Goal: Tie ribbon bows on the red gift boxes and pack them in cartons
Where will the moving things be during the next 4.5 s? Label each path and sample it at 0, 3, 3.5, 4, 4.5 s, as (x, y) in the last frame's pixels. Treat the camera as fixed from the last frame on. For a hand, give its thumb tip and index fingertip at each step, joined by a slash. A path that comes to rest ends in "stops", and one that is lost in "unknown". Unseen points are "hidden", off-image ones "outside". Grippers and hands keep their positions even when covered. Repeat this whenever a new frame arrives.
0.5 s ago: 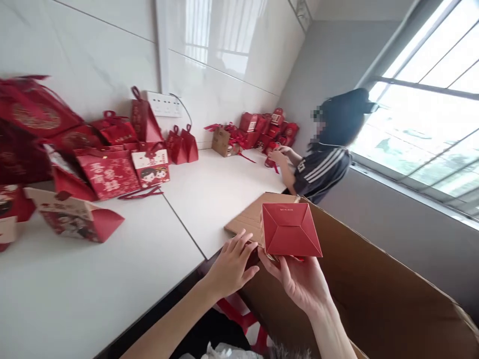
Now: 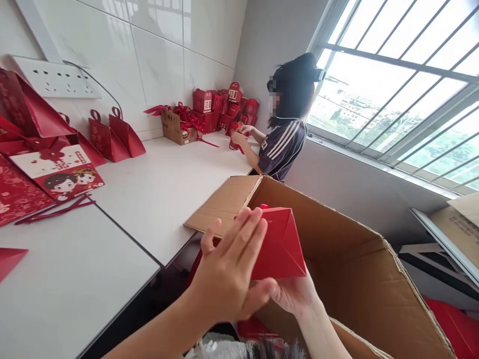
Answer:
red gift box with satin bow and cord handles: hidden outside (83, 329) (89, 317) (78, 321)
left hand: (269, 279)/(263, 227) outside (33, 345)/(71, 290) (44, 307)/(46, 314) (28, 338)/outside
right hand: (283, 234)/(261, 235) (200, 257)/(211, 255) (91, 298)/(121, 287) (104, 294)/(135, 286) (101, 287)/(134, 284)

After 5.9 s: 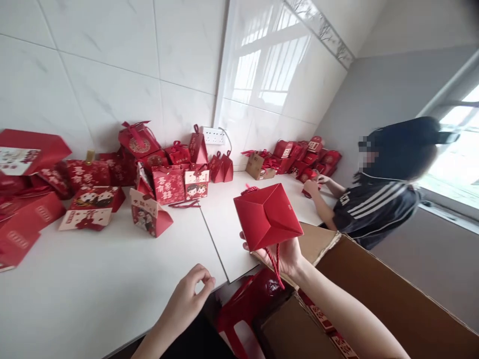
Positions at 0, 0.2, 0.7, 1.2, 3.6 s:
red gift box with satin bow and cord handles: (267, 216) (290, 231) (383, 271) (352, 275) hidden
left hand: (215, 276)/(209, 291) (252, 280)/(247, 291) (304, 326)/(316, 307) (350, 296)/(346, 255) (249, 292)/(252, 297)
right hand: (280, 215)/(251, 222) (304, 227)/(269, 231) (390, 295)/(410, 264) (375, 282)/(342, 273) (239, 244)/(232, 250)

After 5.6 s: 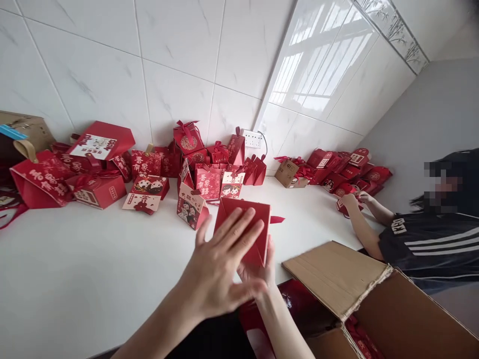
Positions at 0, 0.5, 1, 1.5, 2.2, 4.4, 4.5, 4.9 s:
red gift box with bow and double-happiness label: (244, 231) (270, 236) (310, 267) (352, 291) outside hidden hidden hidden
left hand: (253, 270)/(250, 219) (229, 225)/(232, 215) (261, 225)/(258, 226) (320, 267)/(319, 268) outside (181, 198)/(173, 185) (186, 198)/(180, 187) (197, 195)/(193, 195)
right hand: (266, 233)/(236, 221) (257, 255)/(298, 224) (293, 287)/(330, 249) (311, 303)/(363, 270) outside unknown

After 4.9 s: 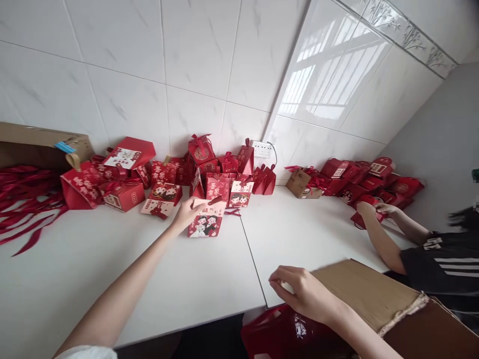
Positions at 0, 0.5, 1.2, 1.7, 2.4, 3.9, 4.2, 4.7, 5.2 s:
red and cream gift box with bride and groom picture: (207, 219) (257, 262) (265, 268) (269, 270) (270, 272) (270, 275) stops
left hand: (208, 202)/(204, 202) (260, 246)/(260, 248) (280, 248)/(277, 250) (279, 247)/(276, 253) (280, 246)/(277, 253) (282, 248)/(278, 253) (282, 249)/(279, 252) (278, 257)/(274, 249) (280, 256)/(275, 259)
right hand: (276, 281)/(272, 288) (277, 248)/(277, 235) (282, 240)/(276, 243) (282, 251)/(276, 245) (282, 253)/(282, 248) (281, 260)/(285, 262) (286, 257)/(289, 266) (288, 258)/(293, 271) (288, 259)/(290, 271)

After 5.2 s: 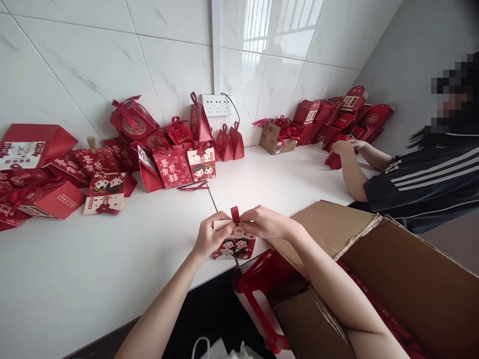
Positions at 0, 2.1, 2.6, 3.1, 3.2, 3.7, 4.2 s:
red and cream gift box with bride and groom picture: (234, 242) (240, 229) (256, 244) (263, 237) (293, 252) (423, 346) (400, 290)
left hand: (235, 223)/(232, 227) (238, 274)/(201, 232) (258, 281)/(219, 241) (226, 224)/(241, 220) (253, 234)/(277, 244) (353, 337)/(368, 282) (428, 343)/(389, 253)
right hand: (244, 225)/(246, 235) (254, 220)/(246, 223) (247, 227)/(254, 238) (303, 232)/(328, 276) (342, 246)/(380, 303) (451, 312)/(422, 301) (421, 293)/(393, 292)

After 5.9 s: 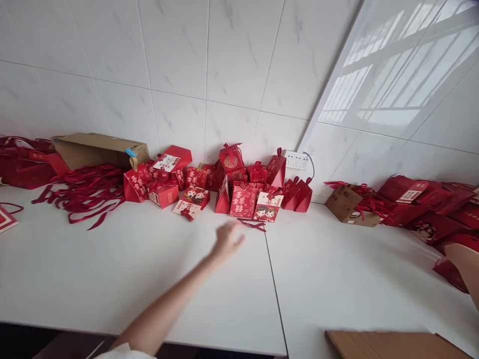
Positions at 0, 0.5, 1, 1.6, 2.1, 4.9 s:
red and cream gift box with two cartoon faces: (192, 202) (194, 200) (258, 263) (318, 315) (328, 313) outside
left hand: (241, 239)/(243, 232) (188, 198)/(187, 197) (238, 243)/(242, 246) (307, 279)/(299, 282) (334, 278)/(327, 273) (326, 313)/(346, 300)

